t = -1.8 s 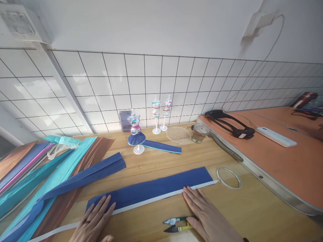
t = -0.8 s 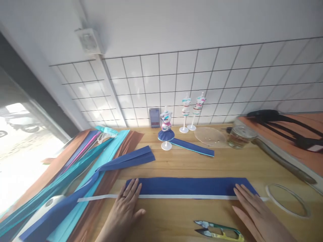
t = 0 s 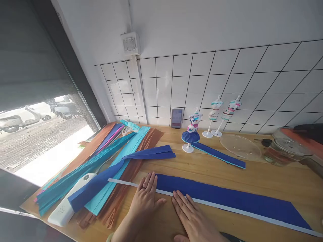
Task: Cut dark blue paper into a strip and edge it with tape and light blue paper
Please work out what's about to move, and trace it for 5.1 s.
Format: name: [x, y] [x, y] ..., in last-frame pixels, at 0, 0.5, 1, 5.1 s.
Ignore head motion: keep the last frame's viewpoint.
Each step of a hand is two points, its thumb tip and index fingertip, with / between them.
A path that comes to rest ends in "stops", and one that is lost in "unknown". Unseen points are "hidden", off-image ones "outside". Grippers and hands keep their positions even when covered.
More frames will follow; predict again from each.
light blue paper strip: [130, 125] [130, 125] [130, 125] [146, 105]
left hand: [164, 201]/[158, 177] [164, 199]/[159, 177] [162, 197]/[159, 176] [133, 84]/[132, 78]
right hand: [175, 236]/[170, 199] [202, 238]/[199, 204] outside/[245, 211] [213, 174]/[215, 149]

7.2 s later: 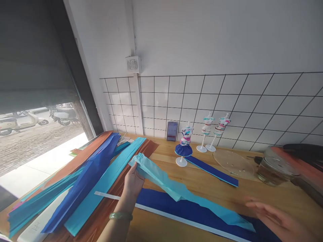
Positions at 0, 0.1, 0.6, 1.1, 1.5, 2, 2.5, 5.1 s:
light blue paper strip: [184, 192] [184, 198] [169, 189] [172, 194] [174, 190] [171, 187] [173, 190] [197, 191]
left hand: [137, 163]/[140, 156] [140, 163]/[144, 156] [137, 161]/[143, 157] [152, 166]/[152, 166] [142, 163]/[147, 162] [162, 174]/[163, 173] [146, 165]/[150, 164] [142, 161]/[141, 163]
right hand: [253, 214]/[245, 208] [228, 199]/[220, 188] [164, 183]/[169, 187] [170, 199]/[167, 192] [178, 193]/[181, 196] [173, 193]/[177, 194] [192, 202]/[195, 204] [284, 208]/[289, 222]

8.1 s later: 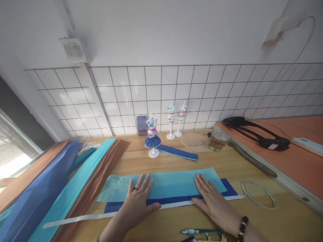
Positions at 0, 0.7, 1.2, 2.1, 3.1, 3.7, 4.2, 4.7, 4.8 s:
left hand: [157, 203]/[154, 179] [147, 197]/[139, 177] [135, 194]/[137, 175] [134, 192]/[135, 174] [131, 191]/[132, 174] [128, 184]/[122, 171] [137, 191]/[136, 183] [136, 192]/[136, 179] [136, 192]/[136, 178]
right hand: [191, 200]/[194, 179] [192, 201]/[195, 180] [192, 202]/[194, 180] [187, 187]/[185, 172] [193, 183]/[193, 168] [196, 184]/[201, 168] [199, 187]/[199, 173] [204, 187]/[197, 179] [203, 188]/[198, 179]

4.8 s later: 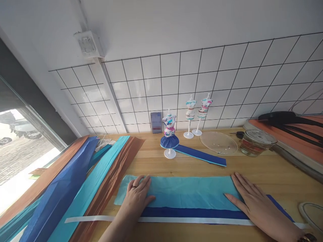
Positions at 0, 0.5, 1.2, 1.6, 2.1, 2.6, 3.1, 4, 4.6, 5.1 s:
left hand: [153, 195]/[152, 180] [154, 197]/[153, 179] [152, 195]/[145, 175] [150, 194]/[145, 175] [144, 192]/[136, 174] [140, 187]/[141, 174] [148, 195]/[144, 176] [146, 195]/[144, 176] [146, 196]/[147, 178] [147, 195]/[144, 177]
right hand: [236, 203]/[227, 189] [157, 215]/[154, 185] [143, 208]/[145, 183] [137, 206]/[143, 179] [136, 210]/[141, 182] [136, 215]/[139, 185] [157, 225]/[157, 189] [231, 206]/[225, 180] [204, 217]/[198, 181] [242, 217]/[234, 187]

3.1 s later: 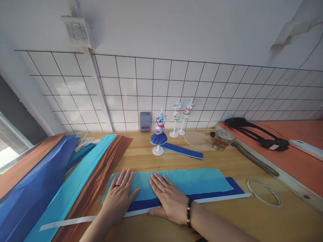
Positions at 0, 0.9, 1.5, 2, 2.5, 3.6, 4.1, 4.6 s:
left hand: [138, 190]/[134, 173] [136, 191]/[133, 173] [136, 191]/[137, 175] [137, 191]/[134, 174] [138, 192]/[134, 173] [137, 191]/[133, 173] [135, 191]/[132, 173] [134, 188]/[134, 181]
right hand: [149, 213]/[148, 182] [208, 189]/[203, 169] [189, 199]/[184, 171] [214, 196]/[209, 174] [168, 213]/[163, 183] [188, 199]/[181, 176] [210, 192]/[202, 177] [215, 187]/[210, 190]

